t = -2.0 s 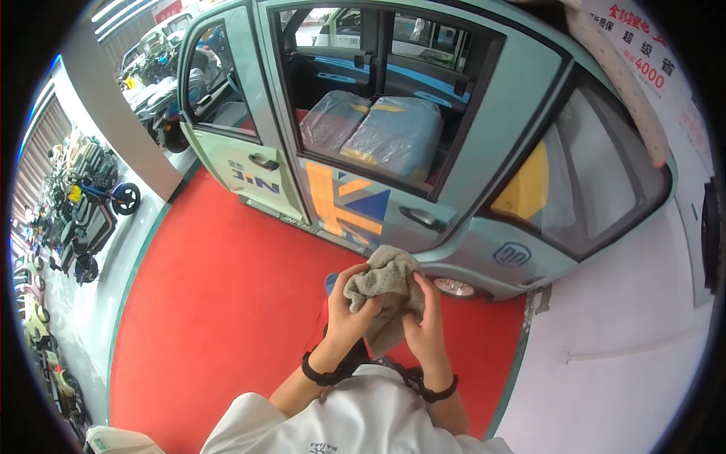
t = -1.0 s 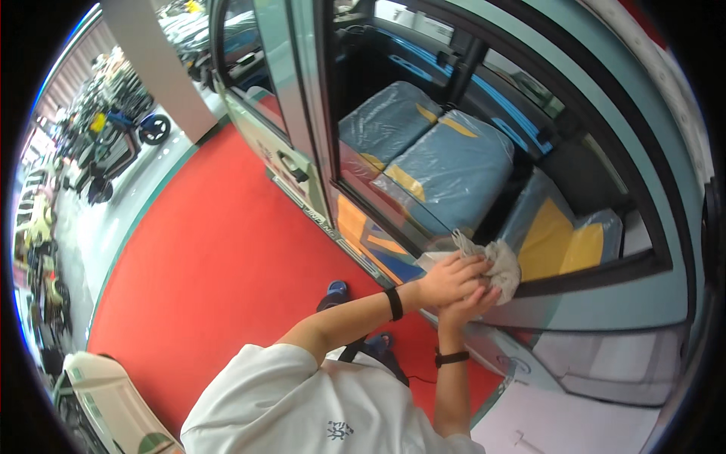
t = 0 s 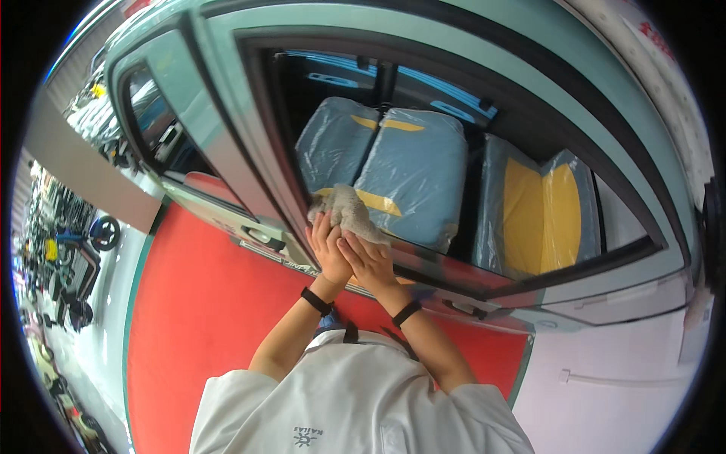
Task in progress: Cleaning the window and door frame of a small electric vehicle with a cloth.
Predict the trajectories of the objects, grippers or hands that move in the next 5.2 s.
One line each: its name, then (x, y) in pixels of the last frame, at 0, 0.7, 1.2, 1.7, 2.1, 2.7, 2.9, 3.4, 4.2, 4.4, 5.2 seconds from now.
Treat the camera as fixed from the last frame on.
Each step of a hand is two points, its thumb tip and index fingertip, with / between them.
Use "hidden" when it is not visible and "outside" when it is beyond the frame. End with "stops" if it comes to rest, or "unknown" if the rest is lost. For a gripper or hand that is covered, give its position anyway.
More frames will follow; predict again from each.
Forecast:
grey cleaning cloth: (349, 213) (492, 265) (366, 222) (342, 241) (404, 270) (483, 283) (447, 245) (334, 227) (464, 292) (481, 307) (476, 308)
left hand: (352, 234)/(341, 225) (485, 292)/(491, 285) (364, 252)/(362, 241) (337, 250)/(334, 236) (405, 281)/(398, 267) (470, 307)/(481, 296) (427, 281)/(437, 268) (328, 252)/(328, 240) (463, 318)/(465, 303) (481, 326)/(481, 313) (460, 318)/(459, 308)
right hand: (349, 255)/(339, 240) (456, 292)/(480, 284) (354, 266)/(364, 243) (351, 279)/(343, 258) (419, 307)/(414, 289) (433, 309)/(458, 286) (389, 280)/(410, 255) (322, 268)/(322, 244) (466, 316)/(474, 301) (477, 321)/(493, 310) (472, 314)/(485, 308)

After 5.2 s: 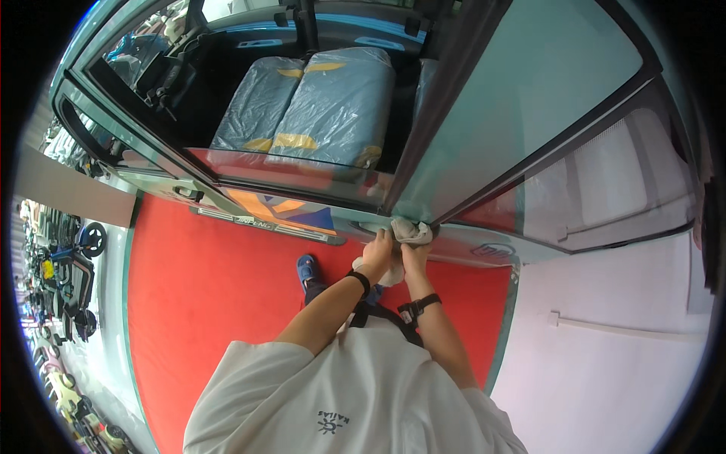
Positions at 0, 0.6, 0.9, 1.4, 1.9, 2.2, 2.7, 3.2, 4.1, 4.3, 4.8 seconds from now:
grey cleaning cloth: (408, 235) (404, 244) (389, 264) (355, 327) (330, 377) (347, 352) (243, 334) (210, 350) (196, 335) (190, 306) (273, 220)
mint-green rear car door: (312, 199) (303, 199) (291, 204) (274, 233) (255, 259) (259, 273) (262, 277) (241, 273) (227, 260) stops
left hand: (391, 247)/(387, 236) (389, 256)/(383, 244) (371, 279)/(368, 263) (337, 329)/(339, 307) (326, 382)/(320, 376) (356, 384)/(343, 373) (323, 381)/(298, 384) (279, 349)/(231, 369) (239, 336)/(206, 330) (238, 325)/(205, 309) (282, 257)/(259, 231)
right hand: (403, 241)/(424, 235) (395, 248)/(414, 238) (382, 272)/(402, 262) (358, 333)/(366, 324) (345, 374)/(337, 362) (353, 338)/(338, 341) (259, 365)/(254, 366) (225, 367)/(223, 374) (211, 325)/(215, 327) (213, 307)/(210, 308) (280, 237)/(283, 236)

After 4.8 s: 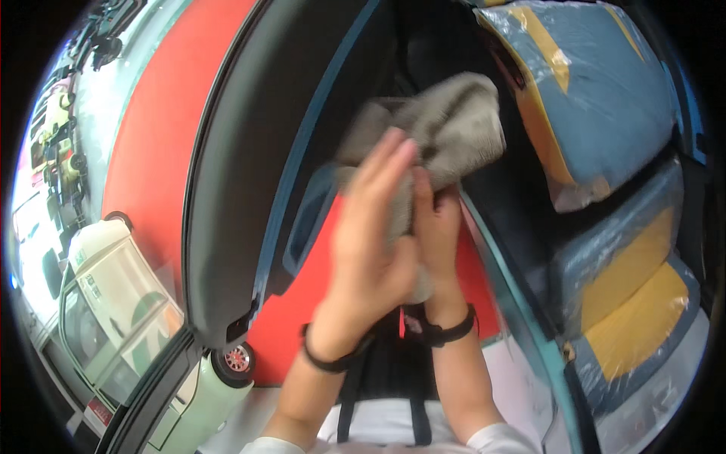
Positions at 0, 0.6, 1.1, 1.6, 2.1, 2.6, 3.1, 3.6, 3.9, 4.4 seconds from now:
grey cleaning cloth: (431, 134) (379, 104) (369, 120) (367, 140) (365, 155) (375, 133) (388, 123) (382, 129) (368, 136) (366, 154)
black window crank handle: hidden (374, 113) (366, 127) (367, 130) (361, 148) (369, 135) (368, 133) (365, 135) (363, 137) (360, 139)
left hand: (380, 234)/(389, 148) (394, 131)/(396, 93) (394, 155)/(396, 109) (388, 177)/(361, 148) (385, 169)/(384, 147) (401, 147)/(405, 118) (401, 144)/(390, 124) (366, 152)/(367, 137) (355, 145)/(367, 138) (352, 159)/(361, 153)
right hand: (408, 172)/(410, 159) (397, 116)/(390, 92) (384, 130)/(381, 112) (367, 162)/(368, 150) (376, 154)/(372, 138) (388, 135)/(384, 133) (390, 113)/(388, 108) (389, 133)/(390, 111) (382, 155)/(381, 135) (364, 167)/(369, 153)

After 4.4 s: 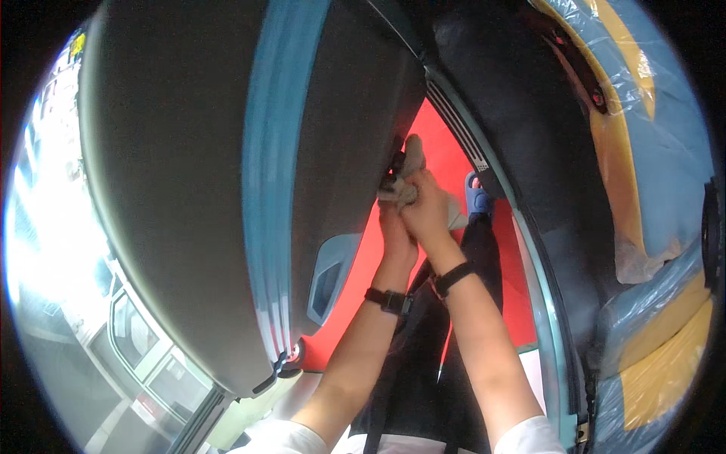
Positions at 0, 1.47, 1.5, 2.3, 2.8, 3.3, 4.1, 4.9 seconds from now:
grey cleaning cloth: (404, 182) (437, 136) (442, 123) (381, 184) (448, 187) (418, 364) outside hidden
black window crank handle: (395, 163) (400, 159) (403, 156) (379, 161) (395, 162) (395, 162) hidden hidden
left hand: (387, 190)/(399, 178) (438, 135)/(440, 126) (439, 132)/(441, 123) (369, 208)/(389, 198) (437, 195)/(441, 184) (427, 413)/(400, 367) (299, 433)/(241, 442) unknown
right hand: (402, 198)/(407, 183) (429, 148)/(438, 131) (432, 143)/(442, 124) (381, 214)/(366, 192) (443, 198)/(445, 161) (460, 357)/(440, 316) outside unknown

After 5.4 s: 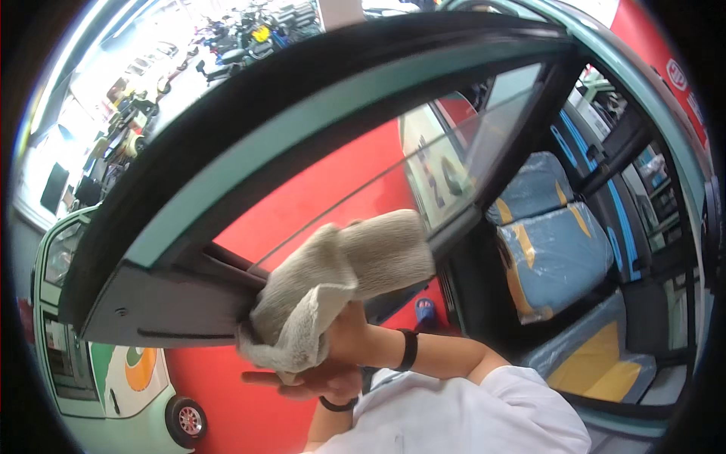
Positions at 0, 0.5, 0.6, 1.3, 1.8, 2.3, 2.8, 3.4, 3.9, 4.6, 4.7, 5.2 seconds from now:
grey cleaning cloth: (335, 281) (442, 226) (459, 211) (467, 207) (517, 110) (436, 244) (484, 157) (396, 280) (398, 214) (376, 286) (385, 286) (371, 278)
left hand: (354, 373)/(287, 370) (449, 267)/(449, 245) (469, 242)/(476, 219) (466, 260)/(471, 230) (542, 180)/(542, 131) (436, 285)/(435, 264) (485, 252)/(464, 211) (391, 325)/(380, 309) (393, 335)/(374, 303) (376, 330)/(371, 312) (383, 333)/(381, 315) (384, 346)/(363, 323)
right hand: (293, 329)/(290, 301) (388, 273)/(393, 254) (391, 265)/(394, 245) (453, 211)/(455, 199) unknown

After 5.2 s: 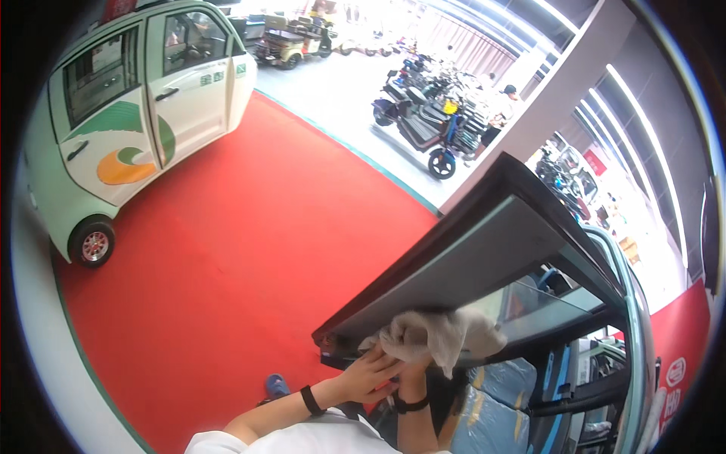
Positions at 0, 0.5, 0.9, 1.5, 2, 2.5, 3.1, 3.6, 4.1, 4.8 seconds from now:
grey cleaning cloth: (437, 336) (476, 320) (387, 343) (379, 349) (410, 348) (474, 354) (457, 349) (419, 327) (447, 334) (459, 347)
left hand: (394, 384)/(407, 358) (425, 367)/(426, 331) (364, 361)/(363, 337) (363, 370)/(361, 348) (399, 362)/(402, 343) (450, 370)/(464, 355) (429, 365)/(446, 349) (383, 351)/(399, 325) (425, 344)/(440, 333) (439, 366)/(452, 347)
right hand: (422, 339)/(410, 329) (429, 309)/(445, 297) (368, 351)/(382, 337) (363, 359)/(373, 346) (399, 357)/(409, 347) (465, 354)/(466, 351) (442, 349)/(447, 348) (404, 333)/(415, 325) (434, 335)/(439, 330) (443, 348)/(445, 345)

